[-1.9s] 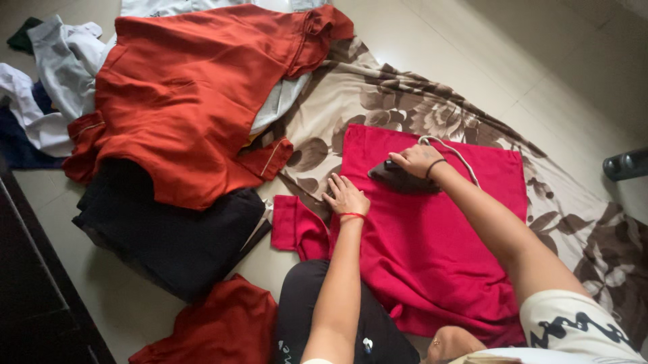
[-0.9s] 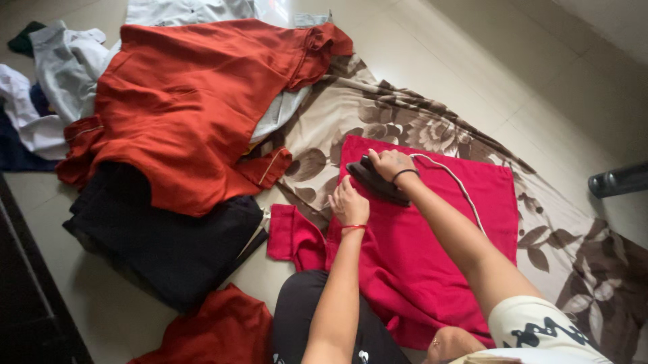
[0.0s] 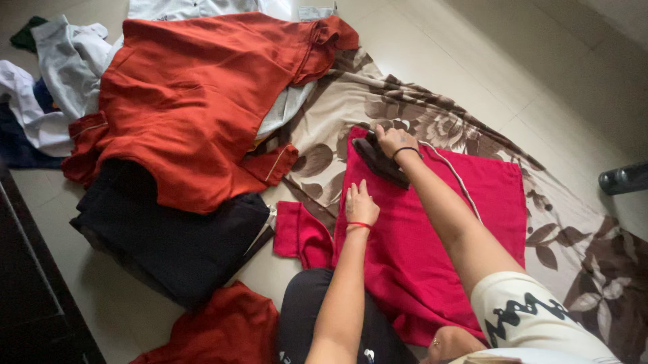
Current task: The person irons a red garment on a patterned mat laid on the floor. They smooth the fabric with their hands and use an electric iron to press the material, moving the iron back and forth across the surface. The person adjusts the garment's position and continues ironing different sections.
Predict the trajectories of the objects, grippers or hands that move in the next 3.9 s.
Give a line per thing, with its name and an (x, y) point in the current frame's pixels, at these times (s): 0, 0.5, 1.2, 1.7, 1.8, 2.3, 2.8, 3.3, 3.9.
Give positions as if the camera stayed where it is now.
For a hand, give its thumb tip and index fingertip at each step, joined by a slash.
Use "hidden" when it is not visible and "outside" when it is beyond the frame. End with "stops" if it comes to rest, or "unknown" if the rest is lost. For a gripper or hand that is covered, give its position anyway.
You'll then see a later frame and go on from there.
black electric iron: (380, 160) (370, 151) (463, 175) (520, 196) (518, 201) (518, 210) (517, 205) (520, 217) (515, 194)
left hand: (371, 198)/(361, 179) (373, 211)/(369, 184) (367, 208)/(361, 185) (366, 209)/(358, 186) (366, 208)/(358, 185) (368, 208)/(359, 185) (367, 207)/(357, 186) (371, 201)/(366, 186) (375, 205)/(373, 193)
right hand: (379, 125)/(389, 138) (372, 119)/(377, 132) (478, 143)/(479, 155) (555, 166)/(548, 183) (555, 169)/(549, 184) (552, 175)/(533, 201) (555, 171)/(547, 185) (536, 183)/(527, 202) (537, 156)/(535, 175)

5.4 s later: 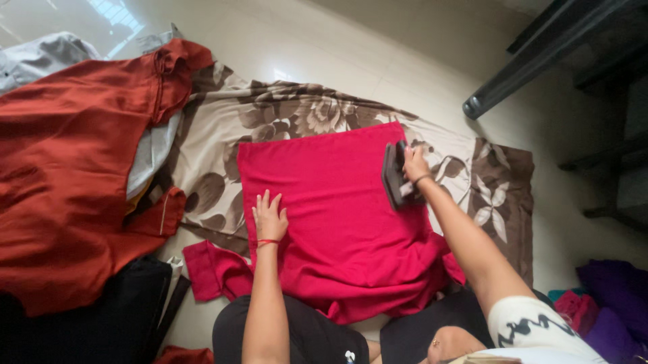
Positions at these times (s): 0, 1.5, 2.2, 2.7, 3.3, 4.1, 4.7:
black electric iron: (398, 176) (396, 142) (393, 143) (385, 166) (348, 156) (295, 161) (255, 178)
left hand: (285, 210)/(279, 194) (288, 211)/(278, 195) (287, 208)/(278, 193) (287, 209)/(278, 193) (287, 209)/(277, 193) (271, 202)/(264, 190) (230, 209)/(219, 201)
right hand: (405, 147)/(411, 152) (405, 110)/(411, 114) (401, 111)/(409, 115) (392, 135)/(397, 142) (353, 124)/(360, 132) (296, 128)/(306, 132) (253, 144)/(263, 147)

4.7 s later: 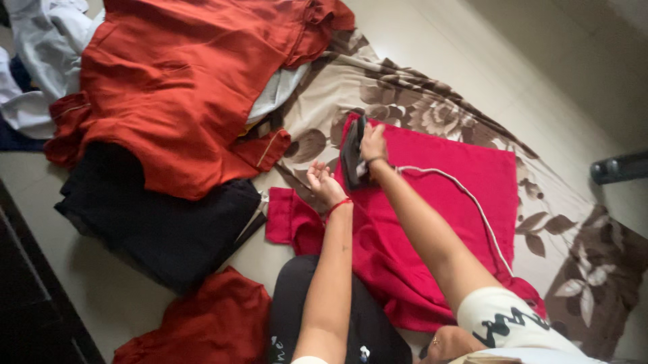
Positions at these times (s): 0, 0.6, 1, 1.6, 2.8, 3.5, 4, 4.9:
black electric iron: (353, 154) (360, 148) (392, 232) (500, 258) outside outside outside outside
smooth pinkish-red shirt: (415, 227) (415, 227) (415, 227) (415, 227) (415, 227) (415, 227) (405, 217) (445, 239)
left hand: (324, 172)/(317, 161) (311, 168)/(307, 156) (311, 178)/(304, 167) (377, 218)/(386, 200) (407, 247)/(408, 229) (446, 311)/(452, 279) (373, 191)/(369, 187) (439, 292)/(446, 278)
right hand: (368, 122)/(373, 129) (370, 116)/(379, 120) (359, 181)/(366, 177) (468, 198)/(473, 197) (581, 246)/(615, 244) (536, 264)/(549, 268) (536, 243)/(536, 243) (484, 257)/(492, 244)

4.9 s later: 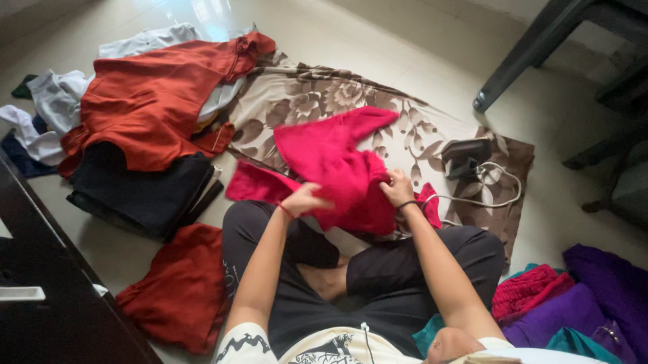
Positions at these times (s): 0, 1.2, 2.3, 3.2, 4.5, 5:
black electric iron: (465, 158) (475, 169) (472, 157) stops
smooth pinkish-red shirt: (339, 172) (343, 184) (243, 57) (169, 73) stops
red crinkled trousers: (529, 289) (529, 289) (529, 289) (529, 289) (627, 346) (583, 150)
left hand: (330, 203)/(336, 194) (346, 207)/(336, 169) outside (346, 129)/(347, 123) (449, 195)/(453, 193) (368, 160)/(375, 159)
right hand: (381, 184)/(385, 173) (446, 177)/(456, 173) (376, 160)/(378, 148) (468, 207)/(468, 204) outside (534, 147)/(567, 130)

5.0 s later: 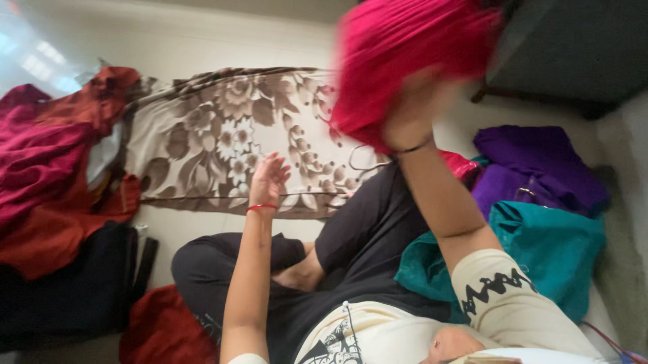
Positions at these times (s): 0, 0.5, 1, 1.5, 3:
red crinkled trousers: (410, 61) (302, 177) (302, 176) (295, 177) (319, 179)
left hand: (268, 158)/(276, 153) (197, 200)/(208, 194) (217, 212)/(195, 212) (210, 218)/(195, 205) (256, 197)/(268, 198)
right hand: (380, 76)/(395, 49) (314, 164)/(308, 159) (311, 197)/(301, 176) (344, 137)/(344, 132) (280, 200)/(272, 191)

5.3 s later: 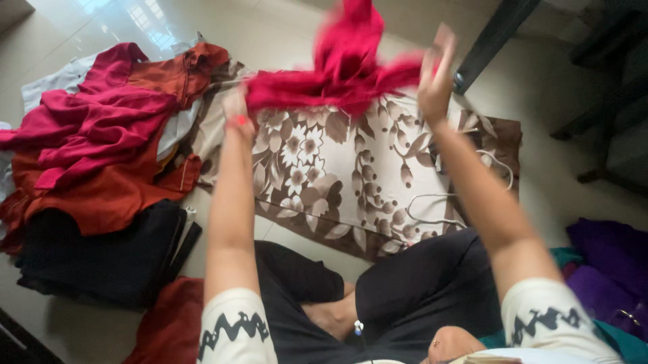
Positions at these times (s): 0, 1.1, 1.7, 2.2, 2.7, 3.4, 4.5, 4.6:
black electric iron: (446, 150) (446, 150) (446, 150) (446, 150) (446, 150) (446, 150) (453, 133) (454, 132)
red crinkled trousers: (344, 76) (352, 12) (344, 128) (343, 125) (345, 125) (335, 138) (328, 133) (328, 133)
left hand: (241, 85)/(247, 86) outside (252, 162)/(237, 156) (313, 158)/(315, 162) (295, 148)/(294, 152) (272, 180)/(256, 174) (330, 200)/(327, 186) (327, 202)/(324, 188)

